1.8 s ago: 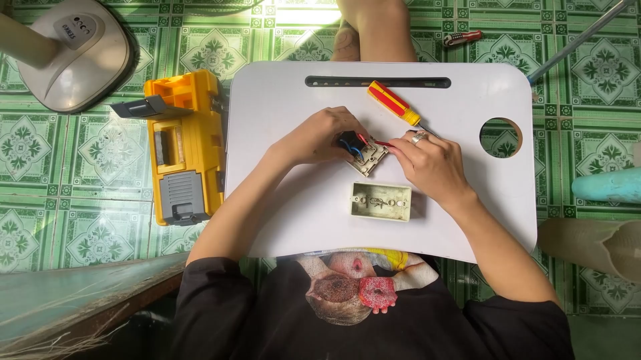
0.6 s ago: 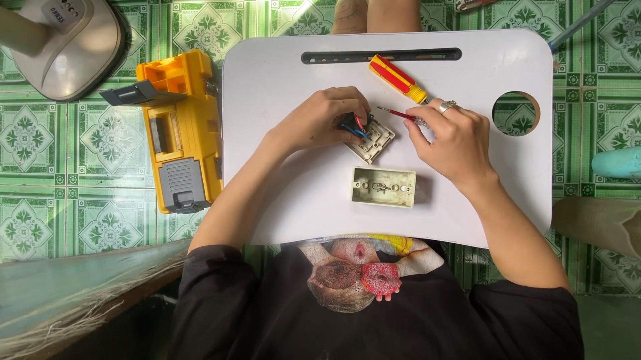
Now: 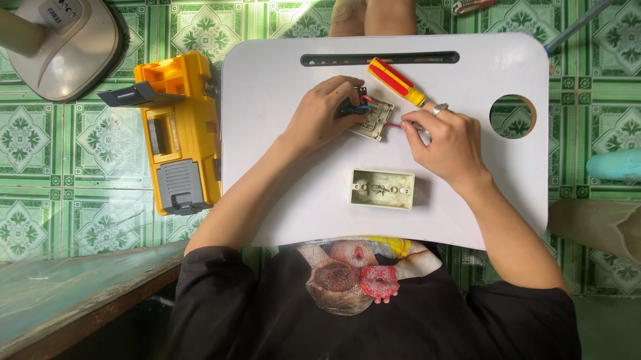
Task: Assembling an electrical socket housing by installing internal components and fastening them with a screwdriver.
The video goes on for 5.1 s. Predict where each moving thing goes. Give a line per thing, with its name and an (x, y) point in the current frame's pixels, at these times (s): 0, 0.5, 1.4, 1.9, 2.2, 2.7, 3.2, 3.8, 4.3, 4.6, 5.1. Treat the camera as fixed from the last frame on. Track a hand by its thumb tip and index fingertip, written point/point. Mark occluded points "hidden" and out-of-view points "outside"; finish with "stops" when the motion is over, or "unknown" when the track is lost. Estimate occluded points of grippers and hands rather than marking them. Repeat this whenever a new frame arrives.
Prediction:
cream socket faceplate: (369, 117) (373, 118) (371, 120) (373, 117) (374, 117) (375, 117) (375, 116) (375, 117) (376, 118) (376, 121) (375, 128)
black socket module: (354, 102) (357, 105) (358, 104) (359, 102) (360, 103) (362, 104) (364, 105) (371, 111) (367, 112) (362, 115) (366, 110)
short blue wire: (356, 110) (362, 112) (363, 112) (363, 112) (364, 112) (365, 113) (365, 112) (362, 127) (367, 123) (364, 126) (368, 121)
short red wire: (368, 99) (372, 102) (370, 101) (370, 99) (372, 99) (372, 100) (372, 100) (373, 101) (372, 103) (373, 107) (372, 111)
left hand: (364, 119)/(353, 103) (368, 123)/(358, 108) (361, 118)/(357, 112) (363, 120)/(359, 112) (364, 120)/(360, 111) (365, 120)/(359, 112) (361, 122)/(351, 113) (356, 126)/(347, 122) (362, 129)/(350, 115) (361, 133)/(375, 101) (365, 130)/(374, 102)
right hand: (405, 121)/(407, 123) (399, 125)/(404, 133) (422, 128)/(412, 125) (417, 130)/(409, 125) (416, 130)/(406, 124) (416, 128)/(404, 121) (421, 125)/(403, 119) (412, 123)/(404, 123) (414, 126)/(409, 123) (411, 127)/(407, 123) (409, 131)/(405, 126)

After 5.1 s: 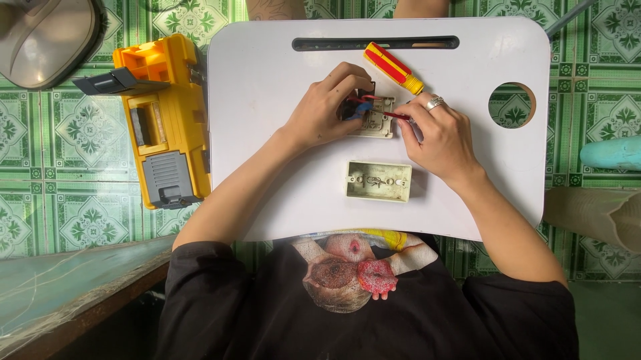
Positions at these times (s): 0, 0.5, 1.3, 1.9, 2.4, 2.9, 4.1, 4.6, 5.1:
cream socket faceplate: (370, 116) (370, 114) (371, 114) (371, 111) (370, 115) (372, 120) (376, 110) (384, 112) (384, 113)
clear tester screwdriver with red shaft: (407, 118) (405, 121) (410, 104) (406, 106) (406, 112) (403, 122) (423, 113) (444, 98) (413, 119)
black socket module: (360, 97) (367, 81) (373, 82) (372, 72) stops
short blue wire: (362, 108) (354, 104) (363, 108) (361, 110) (363, 111) (367, 114) (369, 111) (378, 110) (380, 114)
short red wire: (367, 98) (365, 94) hidden hidden hidden hidden (379, 92) (387, 91) (388, 94)
left hand: (359, 118)/(368, 88) (362, 105)/(359, 88) (361, 111)/(380, 91) (359, 112)/(378, 93) (356, 115)/(377, 95) (356, 120)/(378, 93) (351, 124)/(365, 85) (365, 120)/(370, 105) (367, 126)/(373, 113)
right hand: (405, 119)/(401, 114) (400, 121)/(397, 117) (423, 109)/(409, 100) (417, 111)/(407, 99) (415, 116)/(408, 106) (405, 117)/(395, 111) (428, 119)/(416, 105) (445, 100)/(481, 68) (401, 124)/(427, 106)

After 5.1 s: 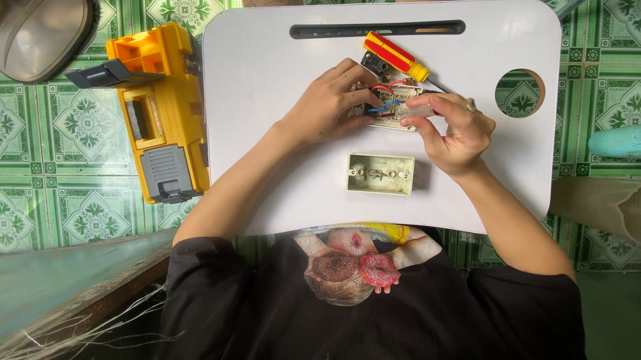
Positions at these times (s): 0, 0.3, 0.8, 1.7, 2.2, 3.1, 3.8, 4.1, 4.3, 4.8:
clear tester screwdriver with red shaft: (417, 112) (414, 109) (417, 111) (422, 109) (406, 120) (409, 121) (405, 120) stops
short blue wire: (383, 107) (382, 109) (380, 110) (368, 97) (368, 104) (370, 103) (371, 101) (373, 104) stops
short red wire: (391, 86) (390, 88) (389, 88) (377, 75) (377, 85) (376, 86) (377, 81) stops
left hand: (369, 119)/(375, 106) (368, 120)/(375, 108) (367, 121)/(373, 108) (358, 107)/(361, 95) (358, 117)/(360, 102) (357, 116)/(361, 102) (363, 112)/(360, 98) stops
right hand: (404, 117)/(430, 98) (404, 114)/(430, 93) (407, 113)/(436, 96) (410, 113)/(424, 111) (399, 126)/(392, 116) (403, 126)/(397, 117) (393, 125)/(391, 115) (397, 118)/(391, 114) (396, 117)/(392, 114) (400, 110)/(399, 110)

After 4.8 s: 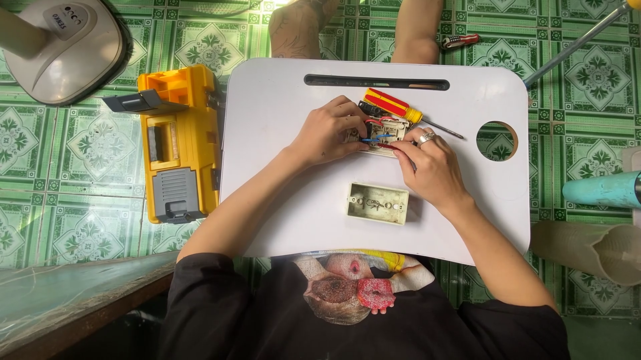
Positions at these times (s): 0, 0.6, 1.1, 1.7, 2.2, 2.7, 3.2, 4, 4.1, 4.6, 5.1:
cream socket faceplate: (379, 135) (380, 135) (380, 134) (383, 137) (382, 137) (376, 138) (380, 141) (373, 154) stops
short blue wire: (376, 139) (376, 140) (376, 140) (377, 139) (379, 132) (343, 124) hidden hidden hidden hidden hidden
short red wire: (379, 120) (381, 121) (382, 121) (385, 122) (385, 122) (382, 123) (384, 125) (381, 138) stops
left hand: (366, 145)/(362, 136) (366, 148)/(362, 137) (367, 145)/(362, 135) (367, 144)/(363, 136) (368, 133)/(362, 133) (332, 111)/(327, 112) (371, 150)/(372, 123) (355, 145)/(373, 127) (357, 147)/(374, 127) (366, 137)/(367, 135) (372, 134)/(366, 133)

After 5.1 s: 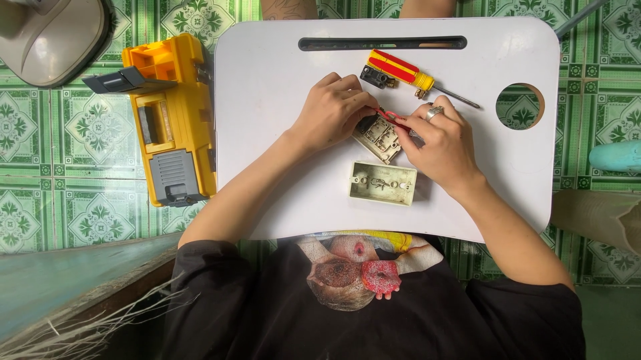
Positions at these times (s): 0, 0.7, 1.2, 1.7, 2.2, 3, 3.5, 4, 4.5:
cream socket faceplate: (380, 135) (383, 131) (385, 131) (387, 129) (382, 126) (384, 126) (384, 128) (385, 127) (392, 128)
clear tester screwdriver with red shaft: (407, 129) (404, 122) (403, 120) (402, 116) (403, 122) (411, 129) (400, 144) (384, 124) (425, 118)
short red wire: (389, 115) (392, 110) (394, 105) (392, 102) (373, 84) (362, 84) (352, 84) stops
left hand: (377, 107)/(371, 107) (376, 105)/(370, 108) (375, 104)/(372, 107) (375, 102)/(371, 105) (356, 80)/(359, 81) (372, 137)/(379, 106) (371, 135)/(377, 109) (374, 137)/(378, 114) (378, 134)/(379, 120)
right hand: (399, 122)/(400, 123) (406, 118)/(402, 120) (408, 118)/(401, 114) (407, 116)/(402, 116) (408, 120)/(398, 116) (406, 124)/(403, 122) (403, 136)/(401, 122) (390, 134)/(384, 140) (420, 122)/(435, 109)

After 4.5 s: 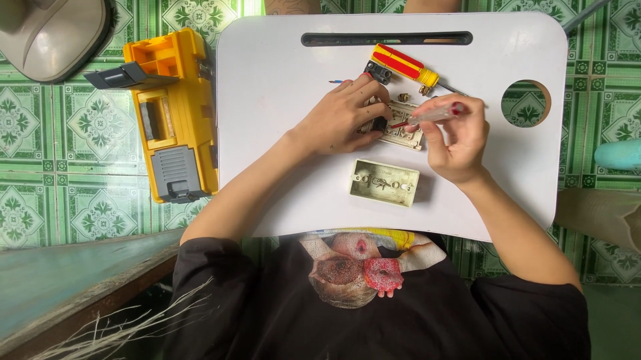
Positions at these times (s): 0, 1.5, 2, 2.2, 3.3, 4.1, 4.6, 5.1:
clear tester screwdriver with red shaft: (429, 116) (405, 125) (404, 119) (406, 121) (411, 119) (406, 120) (408, 116) (399, 123)
right hand: (423, 119)/(440, 106) (387, 129)/(404, 122) (390, 122)/(396, 121) (393, 122)/(390, 115) (384, 129)/(386, 115) (383, 128)/(385, 115) (392, 124)/(390, 107) (386, 129)/(388, 110)

